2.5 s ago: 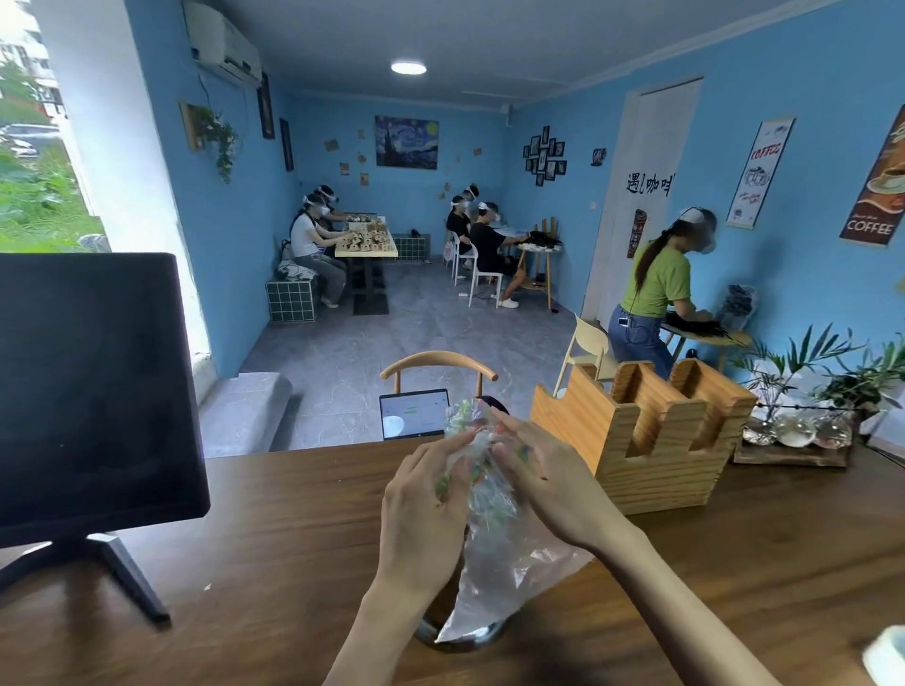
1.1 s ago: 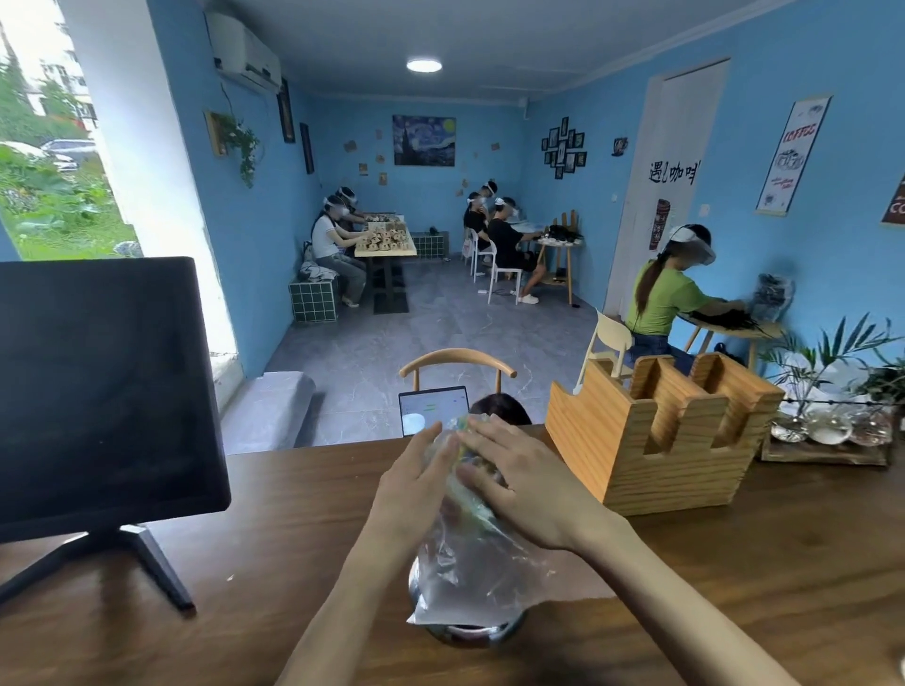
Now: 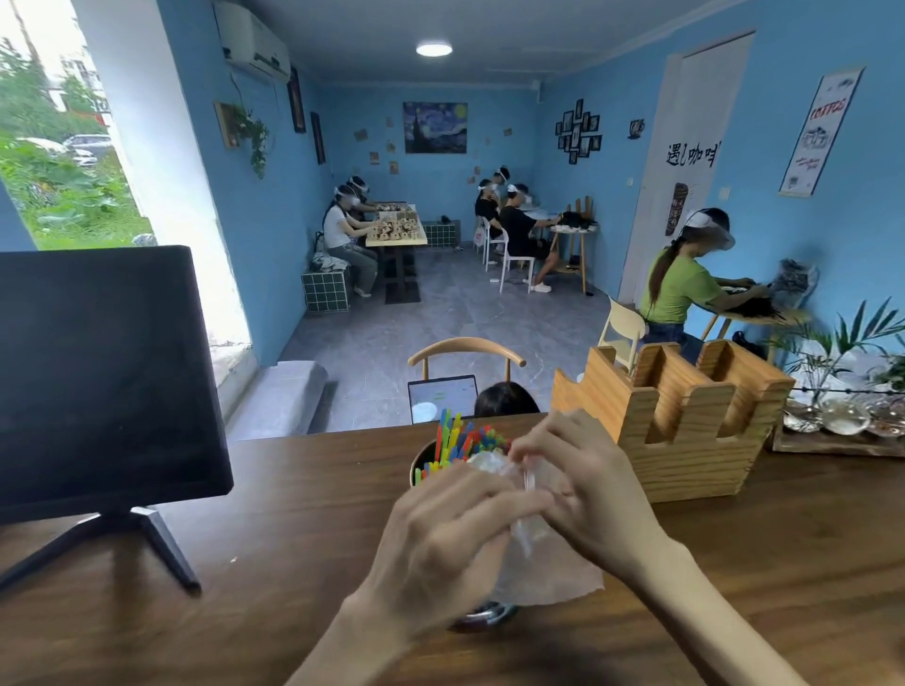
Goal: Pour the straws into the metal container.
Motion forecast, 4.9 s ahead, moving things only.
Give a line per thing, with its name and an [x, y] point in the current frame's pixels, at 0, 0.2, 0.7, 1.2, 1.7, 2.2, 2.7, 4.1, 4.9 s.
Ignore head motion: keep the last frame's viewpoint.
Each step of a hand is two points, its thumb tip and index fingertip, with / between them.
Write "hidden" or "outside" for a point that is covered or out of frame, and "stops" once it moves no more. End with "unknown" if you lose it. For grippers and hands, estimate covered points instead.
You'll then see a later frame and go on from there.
clear plastic bag: [534, 554] [512, 551] [507, 565] [527, 548] [539, 543] [550, 530] [549, 531] [537, 580] [555, 599]
bunch of colorful straws: [458, 447] [458, 447] [466, 438] [494, 460] [464, 447] [437, 458] [466, 441] [480, 465] [484, 469]
left hand: [498, 498]/[540, 489] [495, 538]/[517, 525] [546, 488]/[549, 423] [488, 458]/[527, 469] [545, 457]/[544, 429] [532, 439]/[523, 428] [528, 437]/[528, 418] [522, 501]/[529, 450] [502, 498]/[529, 416]
right hand: [518, 468]/[517, 458] [538, 506]/[541, 505] [537, 484]/[535, 483] [579, 489]/[598, 493] [541, 443]/[548, 404] [534, 412]/[534, 415] [548, 398]/[543, 403] [524, 505]/[529, 467] [540, 482]/[535, 479]

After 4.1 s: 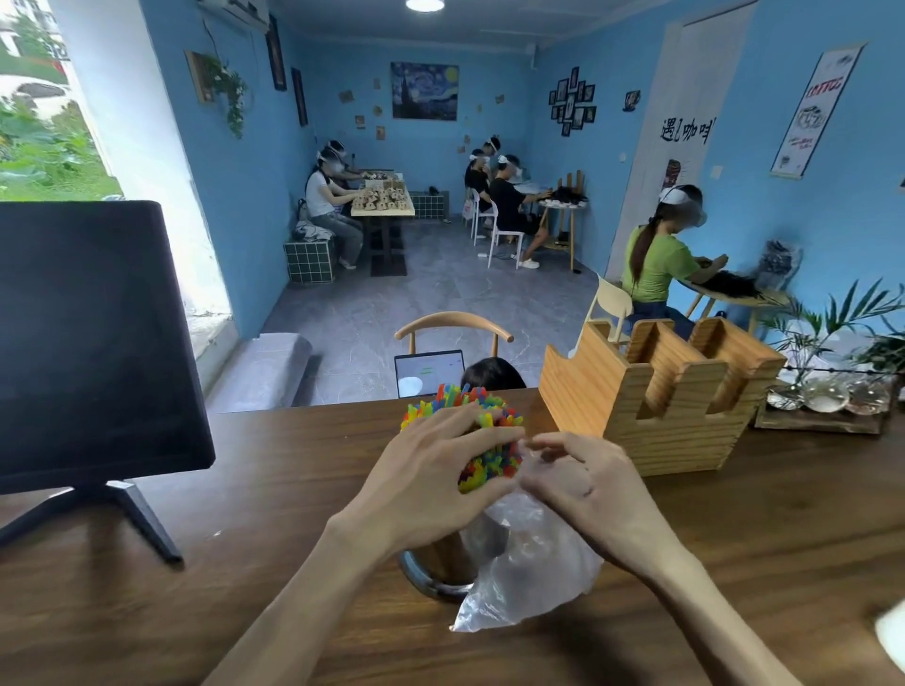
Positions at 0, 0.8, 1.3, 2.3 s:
clear plastic bag: [530, 554] [549, 573] [552, 552] [586, 577]
left hand: [518, 477]/[524, 425] [498, 474]/[527, 391] [497, 426]/[522, 389] [512, 436]/[523, 429]
right hand: [519, 480]/[523, 443] [535, 458]/[530, 454] [576, 460]/[560, 441] [579, 464]/[578, 443]

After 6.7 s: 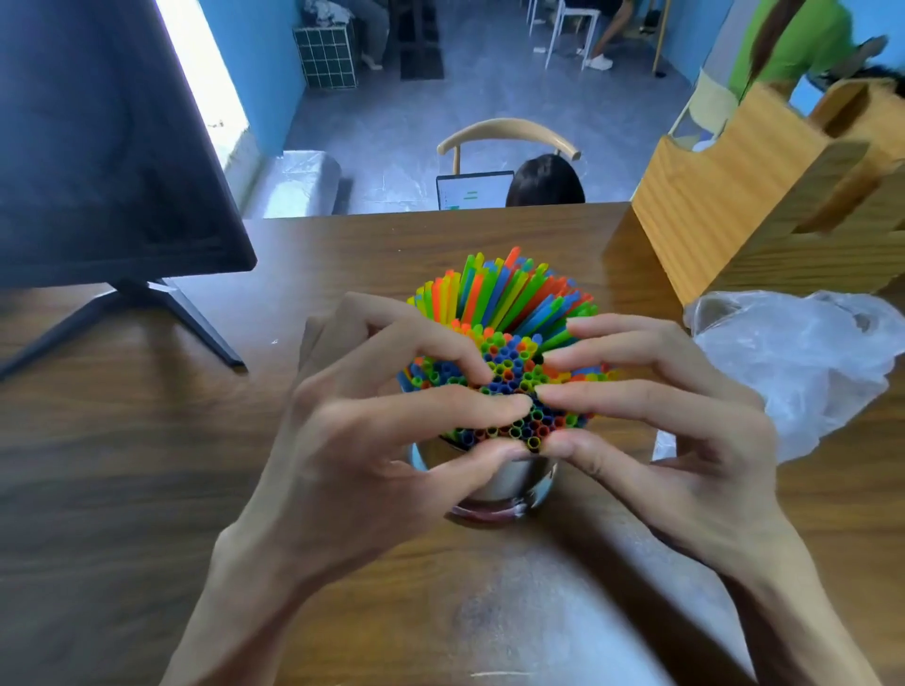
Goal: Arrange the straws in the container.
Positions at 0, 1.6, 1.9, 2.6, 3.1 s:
yellow straw: hidden [590, 250] [540, 266] [458, 291] hidden

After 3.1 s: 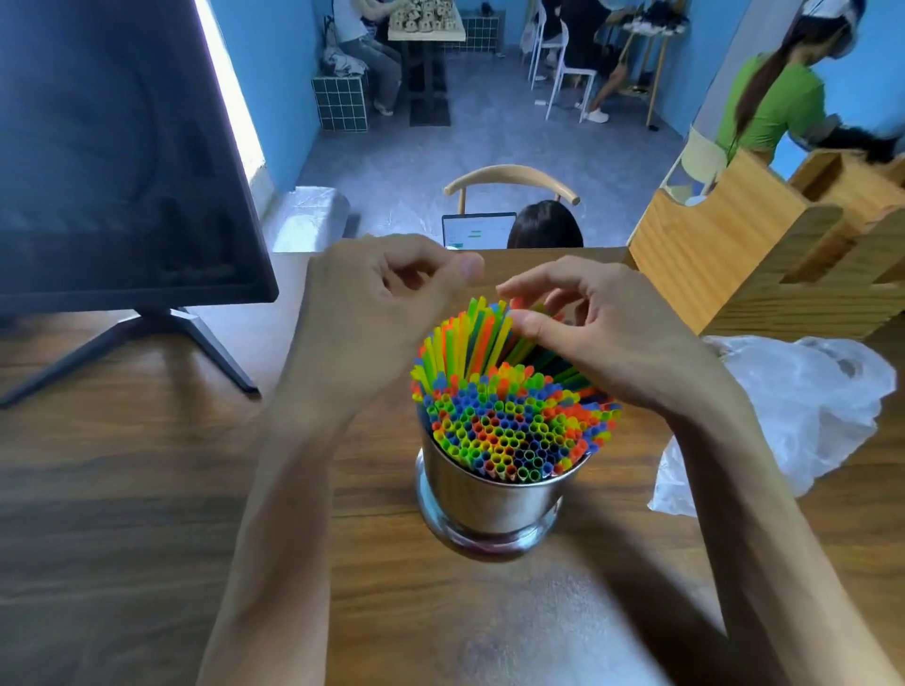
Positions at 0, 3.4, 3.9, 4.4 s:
green straw: hidden hidden [450, 294] [566, 204]
left hand: [479, 259]/[477, 280] [494, 294]/[484, 284] [440, 211]/[441, 183] [422, 188]/[422, 193]
right hand: [510, 314]/[497, 293] [664, 173]/[668, 137] [549, 259]/[518, 307] [647, 190]/[637, 202]

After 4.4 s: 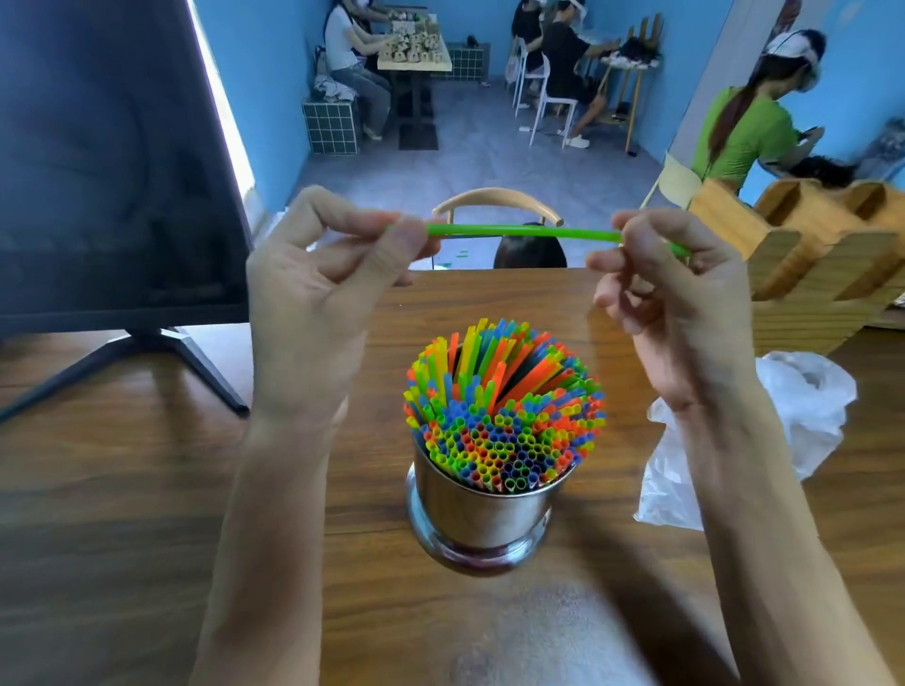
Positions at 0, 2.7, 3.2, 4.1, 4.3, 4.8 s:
yellow straw: hidden [587, 240] [612, 240] hidden hidden hidden
pair of orange and yellow straws: hidden hidden hidden [438, 307] [420, 261] [597, 213]
left hand: [413, 217]/[413, 222] [449, 336]/[459, 298] [448, 314]/[437, 348] [419, 184]/[427, 171] unknown
right hand: [617, 219]/[609, 229] [692, 156]/[644, 175] [691, 145]/[670, 111] [457, 348]/[440, 324] [468, 321]/[455, 327] [672, 165]/[636, 170]

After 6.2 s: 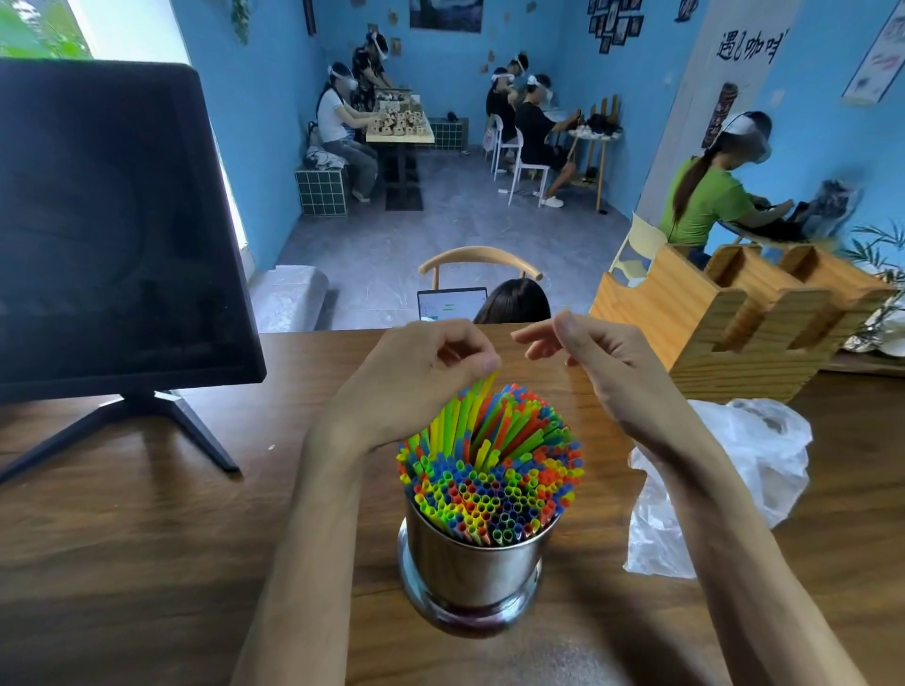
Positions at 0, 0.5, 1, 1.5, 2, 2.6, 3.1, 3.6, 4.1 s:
pair of green and yellow straws: [474, 407] [462, 319] [461, 327] [490, 296] [547, 280] [518, 362] hidden hidden hidden
few blue and yellow straws: hidden hidden hidden hidden hidden hidden hidden [458, 410] [453, 376]
left hand: [497, 356]/[497, 368] [408, 203]/[415, 178] [357, 243]/[353, 244] [362, 251]/[337, 279] [416, 291]/[411, 294] [466, 393]/[463, 383] [468, 398]/[476, 377] [468, 375]/[471, 362] [476, 310]/[487, 272]
right hand: [557, 314]/[516, 340] [481, 374]/[465, 371] [534, 332]/[527, 323] [581, 308]/[578, 304] [602, 270]/[611, 267] [503, 350]/[516, 253] [488, 388]/[481, 391] [505, 356]/[487, 350] [451, 387]/[450, 374]

